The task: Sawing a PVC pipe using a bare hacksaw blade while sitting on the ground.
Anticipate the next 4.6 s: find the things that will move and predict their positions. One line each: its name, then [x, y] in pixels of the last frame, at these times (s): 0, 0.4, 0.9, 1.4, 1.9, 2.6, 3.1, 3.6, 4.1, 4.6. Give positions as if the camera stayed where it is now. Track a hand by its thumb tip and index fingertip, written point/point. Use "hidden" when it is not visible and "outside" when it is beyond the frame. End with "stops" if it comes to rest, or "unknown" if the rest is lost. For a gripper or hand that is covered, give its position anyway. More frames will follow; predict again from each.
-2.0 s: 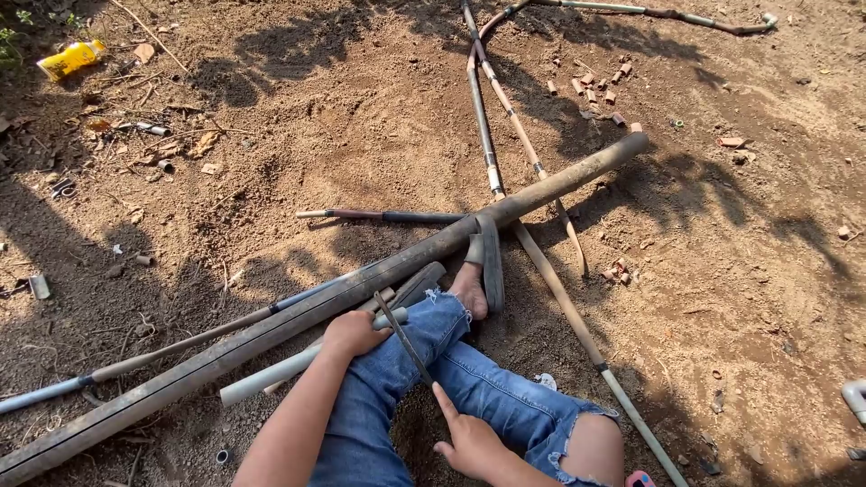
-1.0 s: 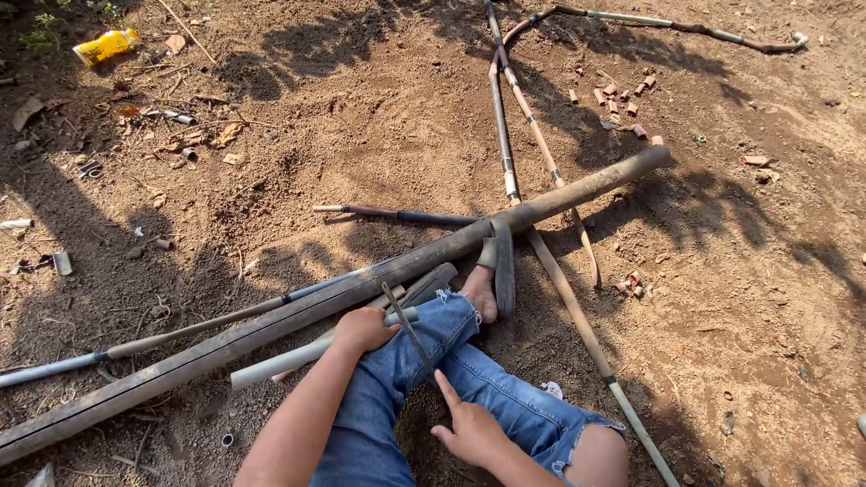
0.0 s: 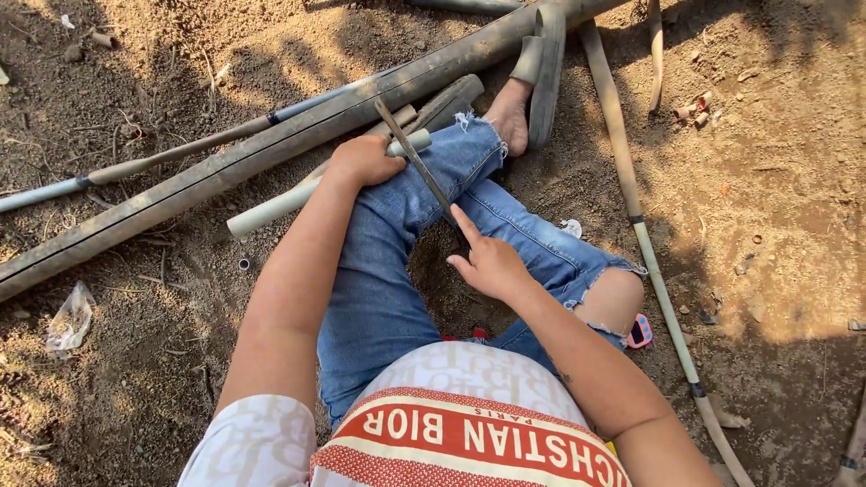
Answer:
hacksaw blade with dark grip: [418, 164] [428, 178] [422, 178] [413, 172] [404, 171] [415, 181] [417, 182] [412, 179] [412, 169] [409, 168]
left hand: [403, 164]/[388, 152] [402, 162]/[390, 149] [402, 168]/[385, 157] [394, 166]/[374, 164] [391, 174]/[373, 172] [398, 177]/[379, 177] stops
right hand: [456, 257]/[458, 205] [462, 275]/[467, 224] [453, 283]/[456, 226] [446, 277]/[449, 214] [430, 274]/[434, 210] [442, 285]/[450, 222] [443, 289]/[451, 226] [435, 282]/[443, 218] [431, 269]/[443, 204] [429, 265]/[440, 199]

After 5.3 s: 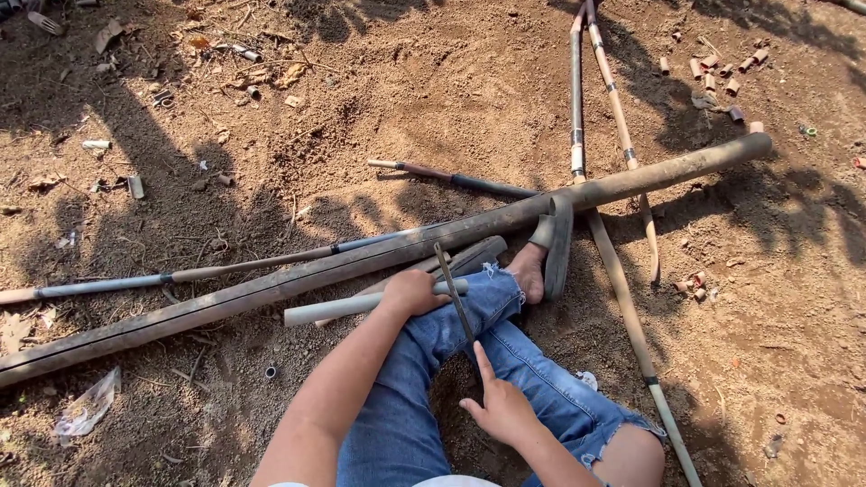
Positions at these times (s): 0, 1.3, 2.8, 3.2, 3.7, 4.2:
hacksaw blade with dark grip: [457, 300] [463, 307] [461, 291] [457, 284] [461, 294] [490, 288]
right hand: [467, 401]/[483, 341] [475, 408]/[490, 352] [470, 389]/[485, 334] [466, 369]/[484, 316] [468, 386]/[486, 330] [508, 380]/[524, 334]

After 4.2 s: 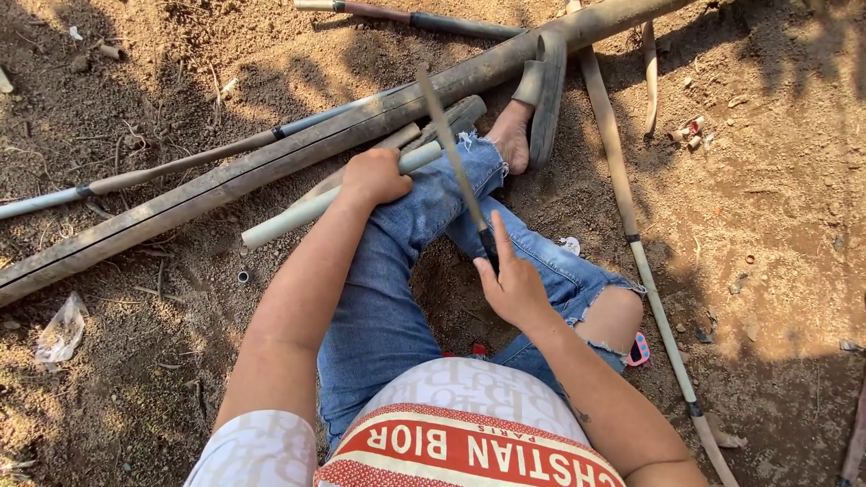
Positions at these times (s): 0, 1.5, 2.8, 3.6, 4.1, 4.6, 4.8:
hacksaw blade with dark grip: [456, 162] [423, 185] [406, 183] [421, 182] [423, 183] [414, 178] [418, 189]
left hand: [405, 179]/[395, 163] [401, 167]/[383, 162] [374, 182]/[374, 181] [386, 177]/[387, 175] [386, 174]/[385, 174] [381, 170]/[381, 173] [377, 174]/[377, 174]
right hand: [482, 260]/[497, 211] [467, 262]/[457, 224] [441, 278]/[444, 222] [447, 273]/[452, 216] [448, 280]/[461, 223] [439, 268]/[446, 209] [444, 285]/[454, 230]

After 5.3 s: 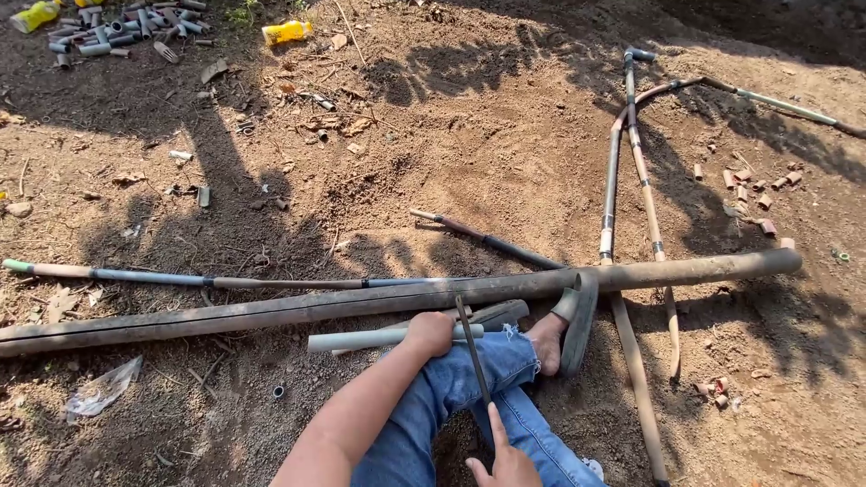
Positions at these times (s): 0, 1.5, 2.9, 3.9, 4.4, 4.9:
hacksaw blade with dark grip: [474, 354] [468, 337] [471, 346] [483, 357] [474, 356] [470, 351]
right hand: [473, 461]/[498, 404] [461, 432]/[485, 374] [467, 447]/[490, 388] [488, 464]/[512, 406] [475, 466]/[495, 405] [472, 457]/[492, 397]

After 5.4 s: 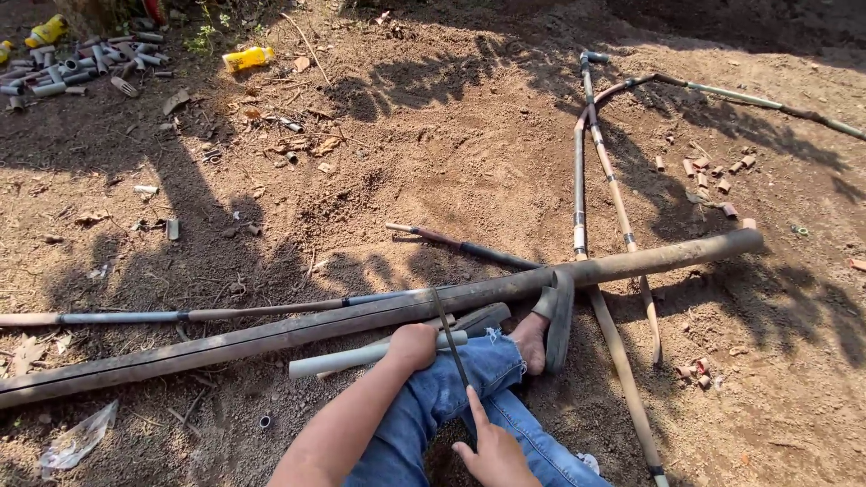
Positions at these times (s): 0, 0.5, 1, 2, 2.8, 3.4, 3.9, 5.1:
hacksaw blade with dark grip: [452, 345] [454, 342] [454, 344] [459, 352] [459, 357] [463, 366] [460, 355] [456, 351]
right hand: [460, 447]/[473, 385] [463, 443]/[476, 382] [463, 436]/[479, 378] [459, 438]/[485, 383] [482, 442]/[488, 395] [488, 453]/[497, 408] [481, 437]/[489, 394] [479, 431]/[484, 392]

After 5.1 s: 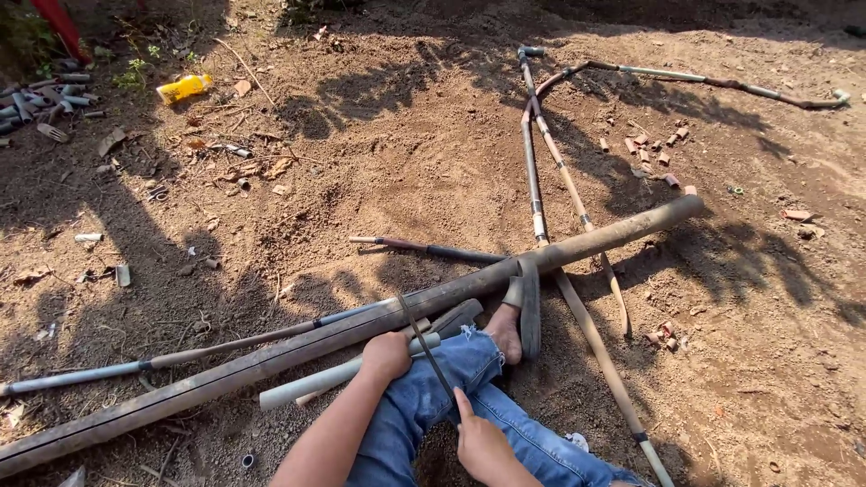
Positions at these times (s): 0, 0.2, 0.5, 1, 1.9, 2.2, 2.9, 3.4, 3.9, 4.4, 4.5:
short pale gray PVC pipe: [350, 369] [353, 369] [353, 374] [358, 371] [360, 368] [359, 371] [359, 376] [368, 379] [368, 377] [369, 364] [368, 367]
hacksaw blade with dark grip: [429, 353] [439, 376] [431, 354] [437, 357] [458, 386] [478, 350] [460, 369] [468, 361] [454, 361] [450, 359] [444, 350]
left hand: [403, 355]/[404, 349] [404, 354]/[405, 350] [406, 355]/[405, 352] [409, 354]/[408, 353] [409, 352]/[409, 353] [410, 352]/[409, 353] [410, 356]/[409, 353] [421, 358]/[418, 352] [417, 360]/[422, 350] [418, 351]/[423, 348] [417, 351]/[422, 349]
right hand: [462, 428]/[462, 388] [479, 466]/[480, 421] [467, 426]/[467, 386] [462, 434]/[473, 390] [482, 469]/[485, 425] [486, 429]/[495, 386] [474, 437]/[478, 397] [489, 434]/[486, 392] [488, 440]/[480, 398] [481, 440]/[477, 393] [469, 426]/[469, 379]

